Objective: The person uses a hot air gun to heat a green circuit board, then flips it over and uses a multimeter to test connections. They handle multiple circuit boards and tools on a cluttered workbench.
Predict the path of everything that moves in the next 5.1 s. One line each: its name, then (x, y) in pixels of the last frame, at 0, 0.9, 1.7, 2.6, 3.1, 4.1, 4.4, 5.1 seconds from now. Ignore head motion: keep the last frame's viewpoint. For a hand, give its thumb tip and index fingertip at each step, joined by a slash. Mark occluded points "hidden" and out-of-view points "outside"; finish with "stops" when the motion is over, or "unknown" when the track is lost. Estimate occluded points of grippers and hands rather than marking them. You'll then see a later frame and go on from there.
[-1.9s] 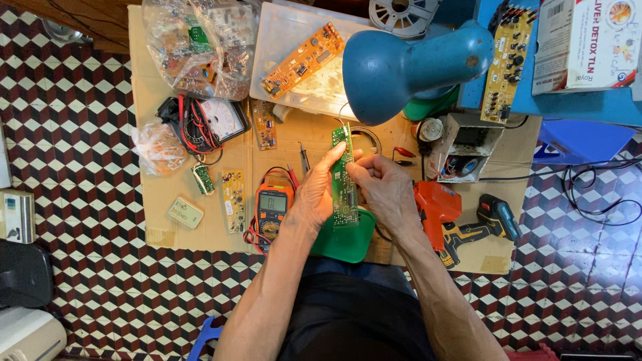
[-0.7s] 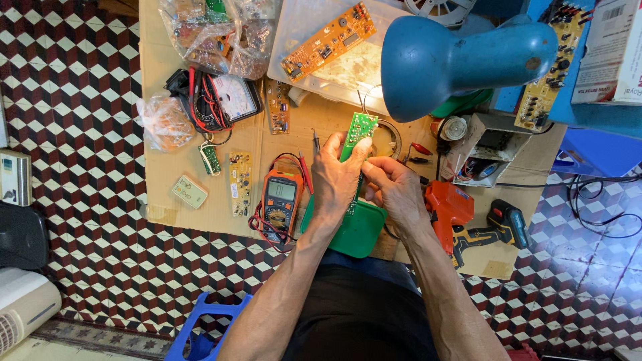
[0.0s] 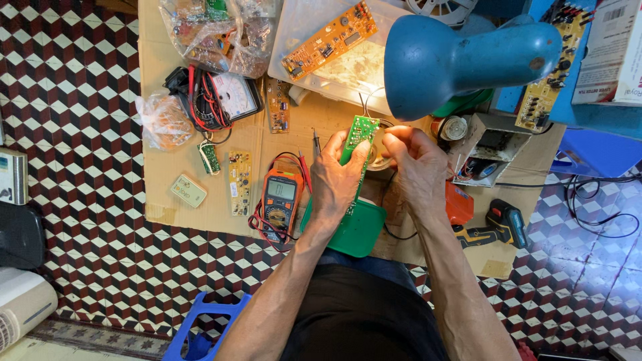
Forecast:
left hand: (364, 143)/(362, 135) (371, 149)/(363, 136) (371, 144)/(363, 130) (375, 145)/(368, 129) (375, 149)/(367, 132) (374, 153)/(367, 136) stops
right hand: (392, 138)/(388, 133) (390, 140)/(383, 139) (389, 142)/(384, 138) (396, 140)/(386, 141) (393, 141)/(386, 143) (389, 144)/(385, 147) (390, 144)/(386, 148) (389, 147)/(389, 152)

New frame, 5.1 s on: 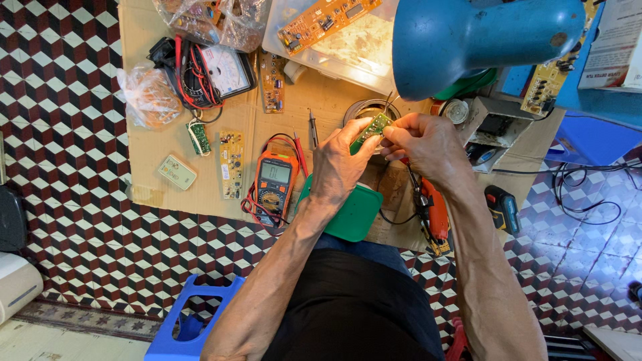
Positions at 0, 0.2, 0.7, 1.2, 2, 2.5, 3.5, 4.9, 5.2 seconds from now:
long green circuit board: (359, 146) (357, 148) (361, 165) (360, 168) (365, 171) (354, 164) (356, 159) (359, 168) (360, 168)
left hand: (376, 138)/(369, 118) (375, 137)/(370, 122) (377, 142)/(373, 127) (379, 140)/(375, 134) (381, 143)/(381, 141) (364, 129)/(363, 112) (370, 122)/(363, 109) (368, 134)/(367, 114) (370, 132)/(371, 113)
right hand: (389, 129)/(388, 135) (385, 129)/(387, 136) (399, 122)/(393, 127) (395, 127)/(389, 130) (400, 130)/(395, 132) (387, 125)/(383, 120) (386, 124)/(387, 115) (385, 132)/(386, 124) (385, 132)/(386, 124)

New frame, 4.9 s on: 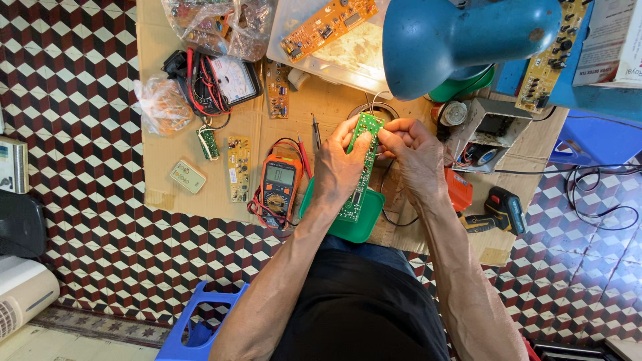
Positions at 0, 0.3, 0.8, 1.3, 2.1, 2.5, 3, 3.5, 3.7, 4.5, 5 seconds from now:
right hand: (385, 133)/(385, 126) (384, 133)/(386, 126) (385, 133)/(383, 128) (385, 133)/(385, 128) (389, 133)/(386, 129) (391, 134)/(386, 128) (380, 137)/(379, 126) (376, 139)/(375, 128) (374, 140)/(373, 129) (386, 127)/(378, 131) (390, 123)/(383, 124)

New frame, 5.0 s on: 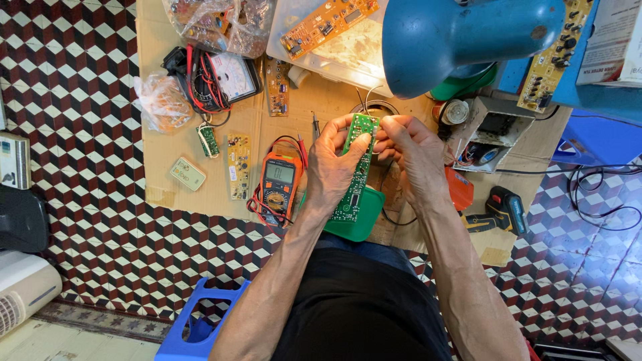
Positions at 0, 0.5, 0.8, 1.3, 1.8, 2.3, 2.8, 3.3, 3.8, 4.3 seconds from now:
right hand: (390, 122)/(383, 122) (380, 126)/(381, 123) (378, 124)/(379, 125) (378, 123)/(379, 125) (389, 119)/(381, 120) (392, 124)/(383, 121) (390, 125)/(385, 119) (388, 127)/(383, 119) (382, 128)/(378, 127) (380, 130)/(377, 130)

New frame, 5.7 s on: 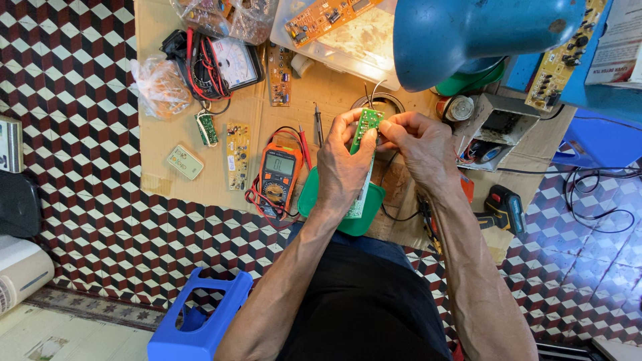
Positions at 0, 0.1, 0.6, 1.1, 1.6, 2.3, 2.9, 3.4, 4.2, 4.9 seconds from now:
long green circuit board: (359, 162) (360, 162) (360, 162) (356, 163) (357, 168) (358, 185) (337, 126) (331, 125) stops
red soldering gun: (465, 188) (465, 188) (465, 188) (465, 188) (465, 188) (466, 201) (510, 205) (458, 168) (448, 161) (449, 164)
left hand: (373, 129)/(367, 111) (372, 131)/(366, 113) (373, 132)/(366, 114) (364, 132)/(362, 116) (362, 128)/(371, 122) (368, 146)/(380, 136) (367, 111)/(352, 84) (363, 112)/(353, 88) stops
right hand: (385, 124)/(383, 126) (386, 125)/(384, 126) (386, 125)/(385, 128) (398, 128)/(394, 130) (467, 241)/(479, 232) (442, 193)/(430, 199) (428, 181)/(434, 168) (409, 161)/(408, 155) stops

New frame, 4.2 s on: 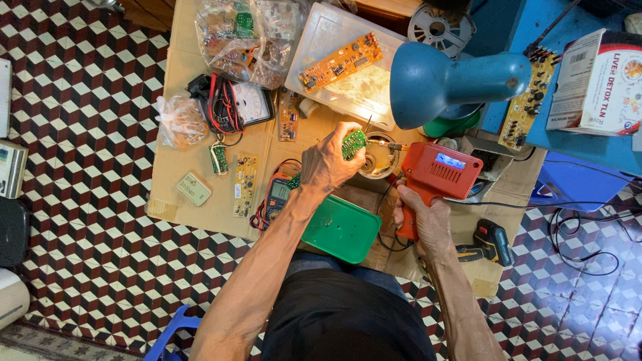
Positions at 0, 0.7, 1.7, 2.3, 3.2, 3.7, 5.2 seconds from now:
red soldering gun: (436, 175) (437, 177) (439, 178) (435, 177) (432, 177) (433, 177) (462, 213)
right hand: (402, 189)/(401, 186) (404, 190)/(401, 186) (404, 190)/(402, 187) (404, 190)/(402, 187) (402, 191)/(401, 188) (402, 191)/(400, 187) (439, 225)/(429, 218)

